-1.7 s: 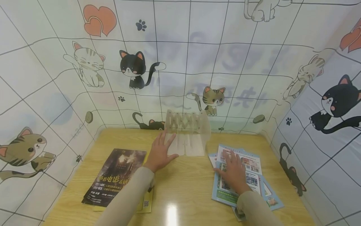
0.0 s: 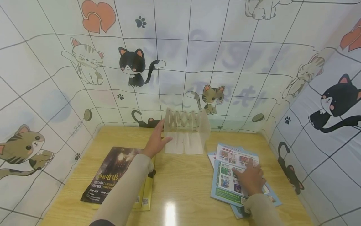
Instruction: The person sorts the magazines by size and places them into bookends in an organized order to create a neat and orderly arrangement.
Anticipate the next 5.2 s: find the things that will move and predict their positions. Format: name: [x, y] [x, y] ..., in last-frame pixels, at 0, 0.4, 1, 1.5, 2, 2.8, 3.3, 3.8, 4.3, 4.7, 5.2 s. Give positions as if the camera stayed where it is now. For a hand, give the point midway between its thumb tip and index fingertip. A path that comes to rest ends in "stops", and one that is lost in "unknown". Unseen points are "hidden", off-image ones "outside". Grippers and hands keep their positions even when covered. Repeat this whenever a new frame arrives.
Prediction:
light blue magazine with picture grid: [236, 173] [235, 173] [235, 174] [234, 174] [234, 179] [234, 179] [234, 174] [233, 168] [232, 162] [231, 157] [226, 153]
right hand: [245, 164] [250, 166] [252, 167] [253, 166] [253, 168] [255, 169] [255, 166] [253, 165] [250, 163] [249, 162] [240, 157]

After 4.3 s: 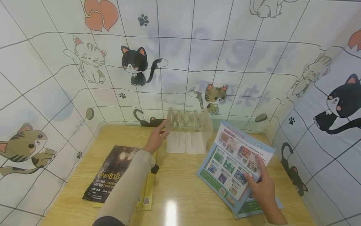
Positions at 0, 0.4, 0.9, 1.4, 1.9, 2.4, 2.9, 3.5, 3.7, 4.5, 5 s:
light blue magazine with picture grid: [235, 163] [234, 158] [229, 154] [221, 149] [215, 145] [209, 140] [207, 136] [205, 133] [203, 132] [199, 127] [198, 126]
right hand: [253, 164] [252, 163] [243, 157] [236, 152] [228, 148] [220, 143] [216, 140] [211, 137] [208, 138] [201, 139] [197, 136]

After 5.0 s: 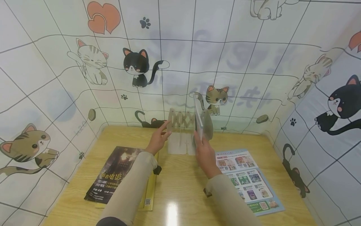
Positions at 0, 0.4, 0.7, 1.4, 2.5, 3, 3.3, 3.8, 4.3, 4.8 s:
right hand: [198, 137] [198, 140] [198, 144] [197, 147] [211, 158] [222, 161] [225, 163] [237, 164] [245, 166] [248, 168]

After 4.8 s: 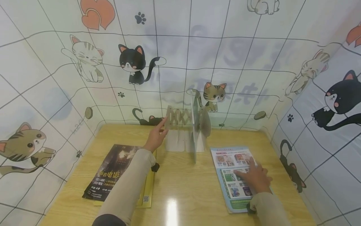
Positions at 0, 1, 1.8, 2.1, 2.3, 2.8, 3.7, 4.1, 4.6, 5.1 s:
light blue magazine with picture grid: [240, 177] [233, 178] [228, 181] [229, 181] [230, 179] [233, 173] [232, 160] [232, 156] [229, 152] [224, 146]
right hand: [245, 165] [249, 169] [250, 173] [251, 171] [252, 169] [255, 167] [253, 162] [251, 162] [246, 160] [240, 155]

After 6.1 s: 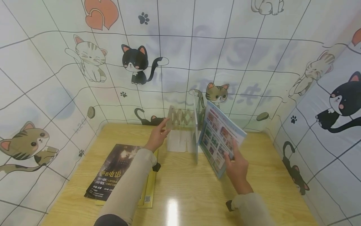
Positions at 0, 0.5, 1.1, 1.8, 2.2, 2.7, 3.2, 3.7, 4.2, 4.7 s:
light blue magazine with picture grid: [220, 139] [217, 136] [216, 135] [216, 135] [214, 133] [207, 129] [205, 128] [203, 128] [201, 129] [200, 129]
right hand: [232, 146] [229, 143] [227, 145] [228, 148] [225, 145] [217, 142] [212, 140] [210, 138] [206, 140] [205, 140]

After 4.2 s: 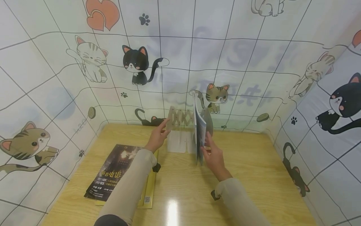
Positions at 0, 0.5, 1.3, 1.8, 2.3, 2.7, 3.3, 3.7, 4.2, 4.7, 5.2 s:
left hand: [172, 124] [172, 124] [171, 124] [172, 124] [172, 124] [171, 125] [172, 125] [172, 124] [165, 128] [152, 138] [148, 148]
right hand: [206, 141] [205, 141] [209, 138] [211, 135] [212, 130] [212, 130] stops

